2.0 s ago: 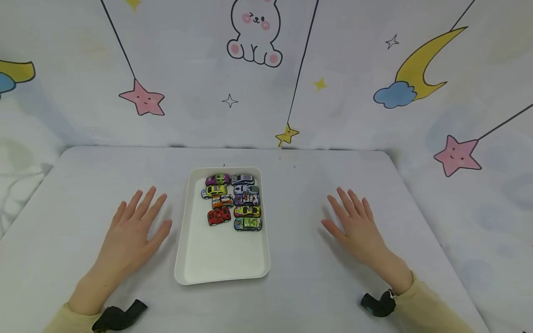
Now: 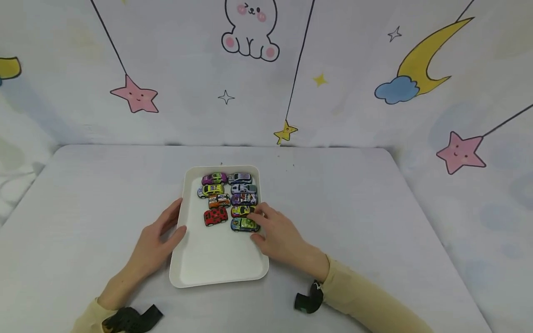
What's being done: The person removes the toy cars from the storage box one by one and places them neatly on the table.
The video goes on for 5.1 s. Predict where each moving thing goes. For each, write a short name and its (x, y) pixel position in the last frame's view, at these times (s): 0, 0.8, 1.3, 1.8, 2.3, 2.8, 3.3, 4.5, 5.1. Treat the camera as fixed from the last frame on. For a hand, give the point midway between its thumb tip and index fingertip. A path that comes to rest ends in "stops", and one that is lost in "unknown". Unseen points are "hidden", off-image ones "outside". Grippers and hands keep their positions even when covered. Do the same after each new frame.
green and blue toy car: (245, 225) (241, 226) (246, 214) (265, 196) (275, 188) (287, 179) stops
right hand: (250, 229) (246, 229) (252, 218) (272, 200) (282, 189) (294, 178) (294, 177) (276, 192) (252, 213)

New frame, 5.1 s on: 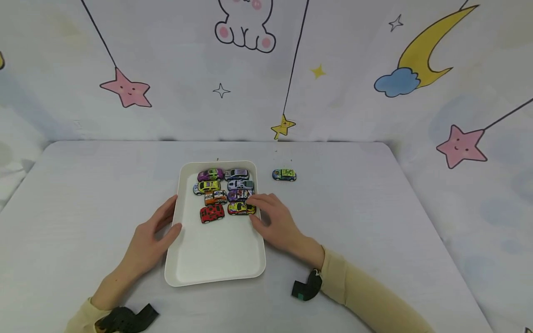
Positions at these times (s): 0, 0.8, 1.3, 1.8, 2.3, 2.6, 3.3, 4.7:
yellow toy car with red trim: (242, 209) (242, 218) (240, 218) (241, 213) (242, 207) (244, 201) (253, 197) (284, 189)
right hand: (249, 210) (248, 219) (245, 219) (245, 216) (247, 210) (250, 203) (259, 196) (290, 189)

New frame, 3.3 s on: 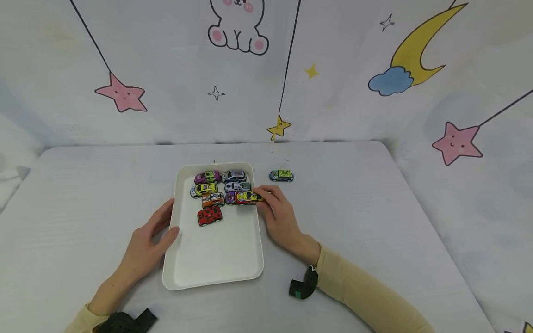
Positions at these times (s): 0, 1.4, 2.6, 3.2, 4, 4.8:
yellow toy car with red trim: (250, 198) (280, 190) (282, 186) stops
right hand: (256, 197) (287, 189) (290, 187) (291, 186) (283, 190) (252, 204)

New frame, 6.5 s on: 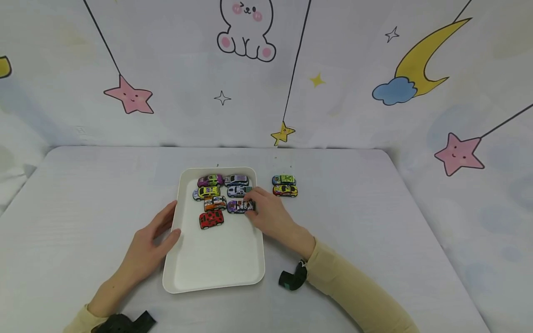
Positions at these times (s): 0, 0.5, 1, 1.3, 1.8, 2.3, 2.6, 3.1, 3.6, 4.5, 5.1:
purple and white toy car: (241, 206) (239, 205) (241, 196) (243, 197) (260, 194) (278, 196) (286, 199) stops
right hand: (246, 208) (244, 208) (246, 201) (248, 201) (265, 198) (284, 199) (292, 203) stops

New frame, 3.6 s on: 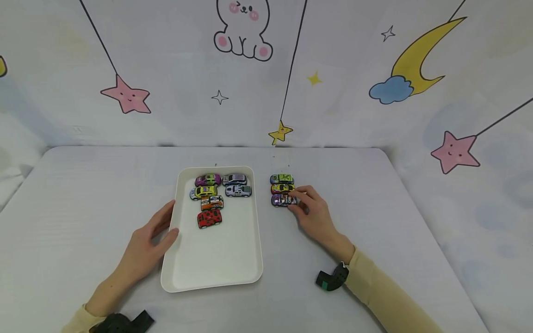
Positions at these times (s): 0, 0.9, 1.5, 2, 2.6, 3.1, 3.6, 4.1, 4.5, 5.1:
right hand: (290, 201) (291, 200) (292, 199) (287, 200) (248, 208) (244, 194) (244, 195) (243, 196) (242, 196) (243, 192)

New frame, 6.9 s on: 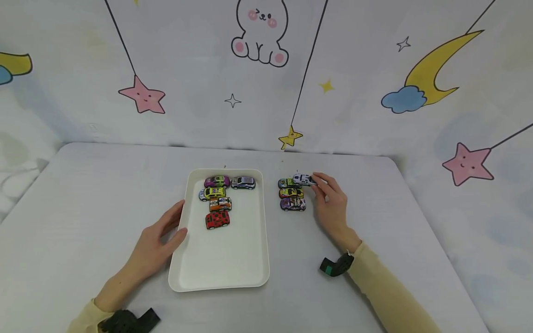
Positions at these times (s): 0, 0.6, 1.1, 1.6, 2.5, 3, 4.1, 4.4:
white and pale blue toy car: (305, 180) (317, 182) stops
right hand: (314, 181) (326, 182) (323, 181) (323, 182) (325, 182) (312, 185) (250, 193) (249, 189)

